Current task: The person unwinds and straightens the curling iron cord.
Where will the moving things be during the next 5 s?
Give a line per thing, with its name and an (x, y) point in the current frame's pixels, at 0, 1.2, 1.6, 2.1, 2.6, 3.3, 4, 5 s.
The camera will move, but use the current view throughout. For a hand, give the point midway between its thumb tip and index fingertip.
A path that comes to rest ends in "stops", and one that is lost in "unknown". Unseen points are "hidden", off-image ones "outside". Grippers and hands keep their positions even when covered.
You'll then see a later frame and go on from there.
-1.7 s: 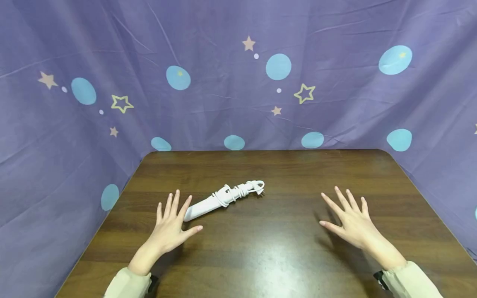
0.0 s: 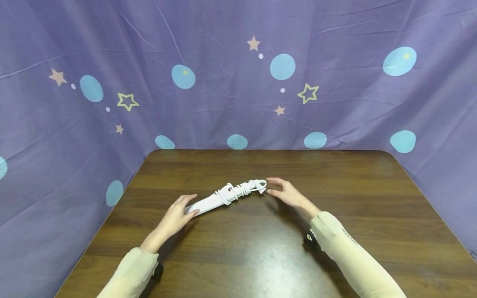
white curling iron with cord: (225, 196) (228, 195) (232, 191) (237, 190) (246, 198) (252, 206) (256, 213) (255, 211)
left hand: (193, 203) (205, 204) (207, 201) (209, 199) (216, 205) (221, 212) (224, 217) (224, 219)
right hand: (263, 185) (259, 189) (264, 184) (276, 187) (288, 199) (296, 211) (298, 218) (300, 211)

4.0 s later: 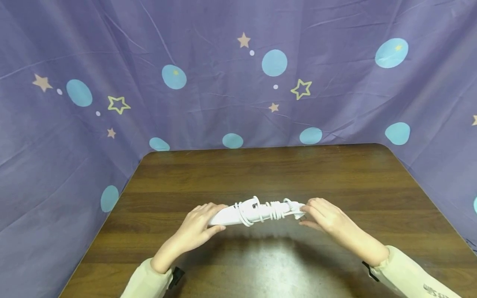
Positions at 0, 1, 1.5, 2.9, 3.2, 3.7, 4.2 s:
white curling iron with cord: (253, 213) (252, 211) (252, 214) (256, 216) (255, 215) (258, 221) (259, 224)
left hand: (221, 218) (221, 220) (221, 222) (224, 223) (224, 222) (226, 226) (228, 229)

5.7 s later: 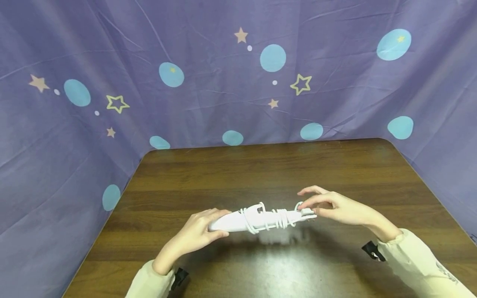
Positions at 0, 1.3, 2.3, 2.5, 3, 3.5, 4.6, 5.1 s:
white curling iron with cord: (256, 219) (252, 226) (244, 219) (245, 218) (245, 218) (239, 202) (239, 205) (232, 193)
left hand: (225, 225) (218, 227) (210, 222) (212, 222) (212, 221) (208, 211) (208, 213) (202, 206)
right hand: (301, 211) (300, 233) (301, 221) (296, 221) (305, 203) (305, 215) (314, 177) (318, 197)

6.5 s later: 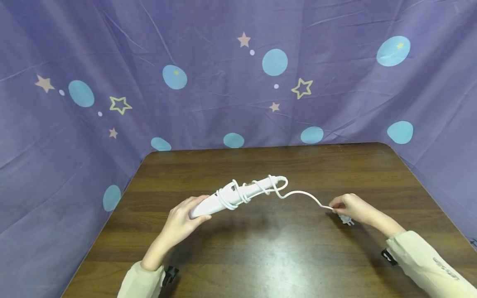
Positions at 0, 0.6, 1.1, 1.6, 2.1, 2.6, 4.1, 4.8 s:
white curling iron with cord: (233, 195) (234, 195) (234, 195) (235, 195) (236, 195) (233, 196) (230, 198) (236, 208)
right hand: (326, 211) (321, 209) (300, 198) (279, 201) (272, 204) (283, 193) (299, 203) (310, 179)

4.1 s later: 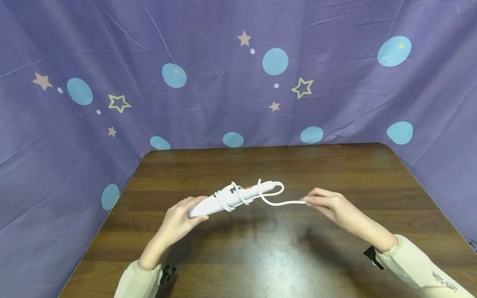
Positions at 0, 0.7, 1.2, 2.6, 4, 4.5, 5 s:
white curling iron with cord: (230, 198) (237, 208) (233, 203) (217, 186) (223, 194) stops
left hand: (201, 209) (206, 215) (203, 212) (189, 202) (196, 207) stops
right hand: (299, 204) (311, 179) (308, 189) (329, 183) (322, 199) (319, 203) (316, 204)

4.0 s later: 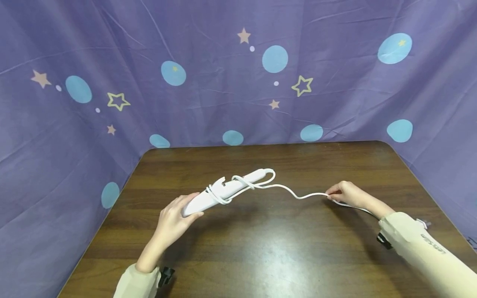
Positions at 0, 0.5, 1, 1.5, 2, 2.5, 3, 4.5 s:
right hand: (322, 196) (319, 201) (316, 201) (294, 194) (273, 197) (264, 197) (272, 191) (284, 214)

